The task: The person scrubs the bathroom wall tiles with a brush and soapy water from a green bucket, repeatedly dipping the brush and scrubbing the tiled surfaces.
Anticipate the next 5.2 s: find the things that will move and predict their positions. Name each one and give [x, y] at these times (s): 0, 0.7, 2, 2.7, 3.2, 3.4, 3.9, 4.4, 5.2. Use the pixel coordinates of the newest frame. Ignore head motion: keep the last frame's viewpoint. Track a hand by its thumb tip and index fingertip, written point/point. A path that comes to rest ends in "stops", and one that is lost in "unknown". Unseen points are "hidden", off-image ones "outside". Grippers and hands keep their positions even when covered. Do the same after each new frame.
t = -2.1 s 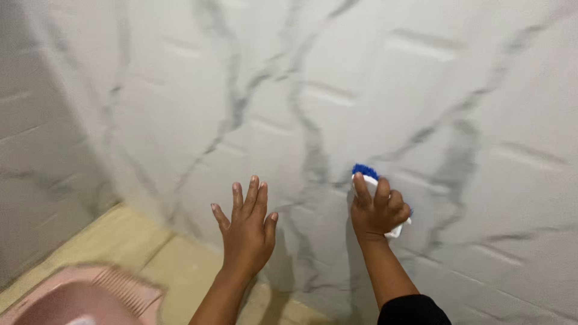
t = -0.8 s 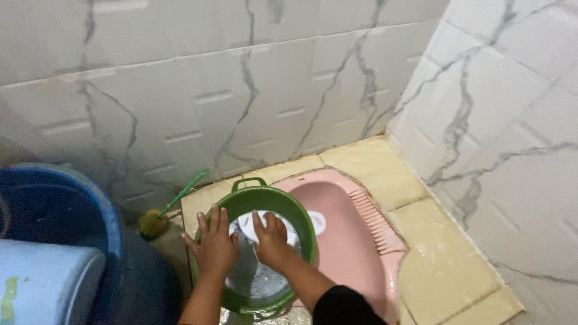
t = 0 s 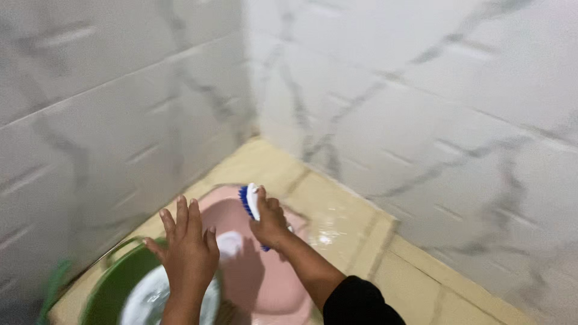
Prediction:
white scrub brush with blue bristles: [256, 212] outside outside outside outside outside outside outside [210, 250]
left hand: [212, 230]/[194, 204] outside outside outside outside outside [566, 213]/outside [526, 210]/[568, 181] [173, 241]/[154, 210]
right hand: [254, 224]/[265, 188] outside outside outside outside outside outside outside [203, 271]/[196, 240]

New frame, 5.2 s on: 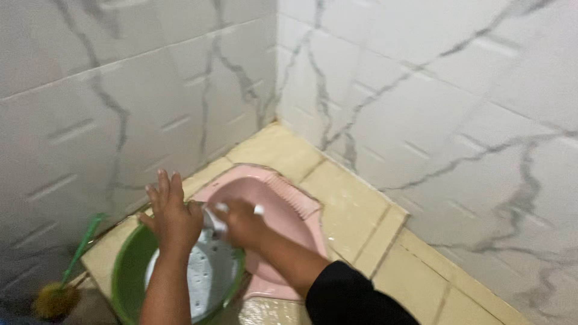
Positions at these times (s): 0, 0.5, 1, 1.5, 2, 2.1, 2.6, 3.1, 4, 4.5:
white scrub brush with blue bristles: [226, 217] [243, 237] [282, 181] outside hidden hidden hidden hidden hidden hidden
left hand: [194, 204]/[178, 174] [213, 195]/[203, 165] [268, 175]/[263, 143] outside outside unknown
right hand: [218, 236]/[213, 207] [229, 259]/[214, 240] [288, 181]/[284, 168] outside unknown

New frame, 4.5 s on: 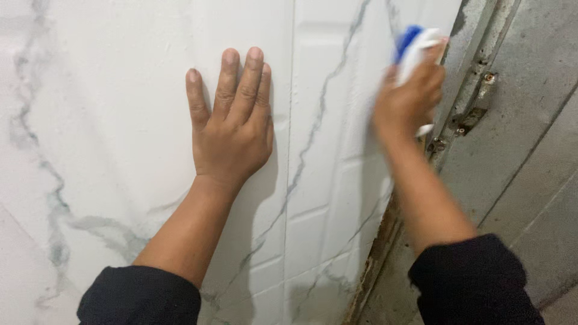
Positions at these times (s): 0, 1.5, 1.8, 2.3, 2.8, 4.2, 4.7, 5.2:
white scrub brush with blue bristles: [417, 72] [451, 27] [291, 33] [329, 11] [452, 32] [419, 107] [344, 39] [354, 251]
left hand: [248, 102]/[258, 71] [275, 108]/[263, 58] [274, 111]/[257, 67] [275, 109]/[266, 55] [278, 109]/[266, 59] [273, 109]/[264, 60] [277, 108]/[267, 59] [279, 110]/[264, 64]
right hand: [384, 77]/[430, 51] outside [302, 41]/[309, 1] [320, 29]/[346, 2] [347, 20]/outside [424, 80]/[449, 83] [331, 44]/[363, 14] [363, 224]/[382, 231]

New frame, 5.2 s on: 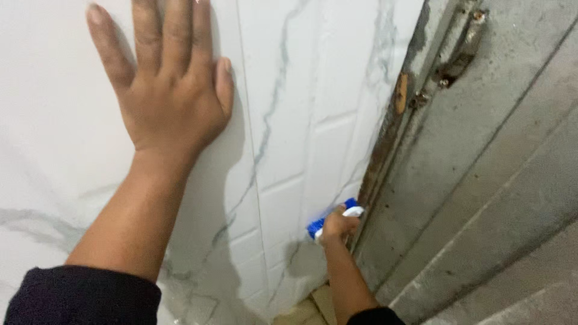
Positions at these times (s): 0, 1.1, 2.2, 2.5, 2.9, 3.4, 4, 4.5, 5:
white scrub brush with blue bristles: [334, 219] [357, 169] [371, 106] [361, 148] [277, 159] [288, 175] [306, 206] [298, 213] [291, 220]
left hand: [223, 65]/[196, 0] [224, 54]/outside [222, 67]/[199, 8] [218, 74]/[199, 14] [229, 80]/[218, 21] [253, 140]/[263, 100] [255, 177]/[254, 146] [244, 181]/[256, 149] [257, 190]/[250, 155]
right hand: [342, 191]/[362, 197] [360, 148]/[380, 155] [368, 98]/[394, 103] [362, 123]/[387, 129] [271, 148]/[291, 127] [277, 171]/[304, 155] [290, 197]/[318, 192] [283, 208]/[310, 200] [285, 201]/[317, 195]

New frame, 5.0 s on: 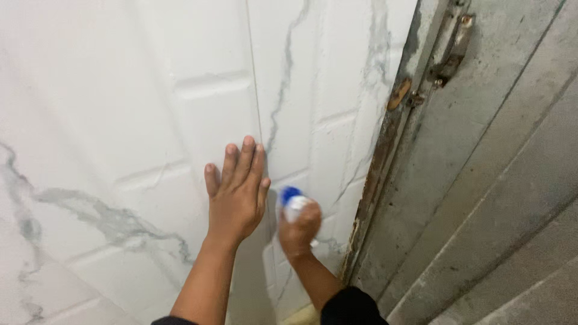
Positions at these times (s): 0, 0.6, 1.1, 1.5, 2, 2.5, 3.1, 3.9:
white scrub brush with blue bristles: [297, 212] [348, 195] [348, 208] [337, 184] [335, 149] [320, 108] [374, 77] [286, 168]
left hand: [265, 179]/[259, 149] [274, 186]/[260, 153] [278, 185]/[259, 151] [276, 181]/[262, 149] [274, 180]/[264, 150] [239, 143]/[229, 110] [231, 144]/[225, 110] [217, 170]/[202, 137]
right hand: [292, 194]/[322, 189] [343, 179]/[360, 188] [348, 190]/[361, 201] [326, 175]/[353, 175] [322, 141]/[355, 132] [306, 102]/[336, 90] [354, 64]/[392, 58] [279, 156]/[288, 147]

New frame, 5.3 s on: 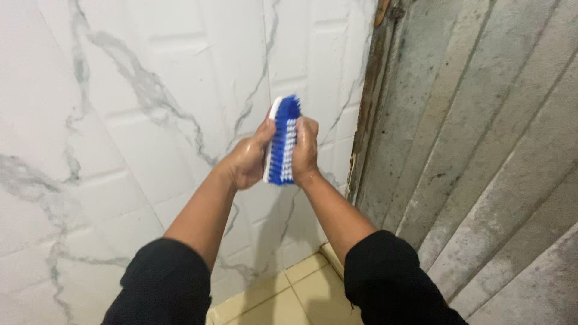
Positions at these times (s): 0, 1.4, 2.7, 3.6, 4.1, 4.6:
white scrub brush with blue bristles: [283, 141] [307, 180] [330, 155] [308, 147] [269, 110] [221, 110]
left hand: [270, 117]/[283, 114] [318, 178]/[332, 166] [343, 155]/[355, 141] [315, 156]/[328, 142] [282, 123]/[289, 107] [230, 114]/[245, 97]
right hand: [304, 121]/[293, 120] [368, 120]/[361, 99] [371, 169]/[373, 150] [341, 168]/[344, 146] [328, 159]/[331, 136] [300, 140]/[301, 112]

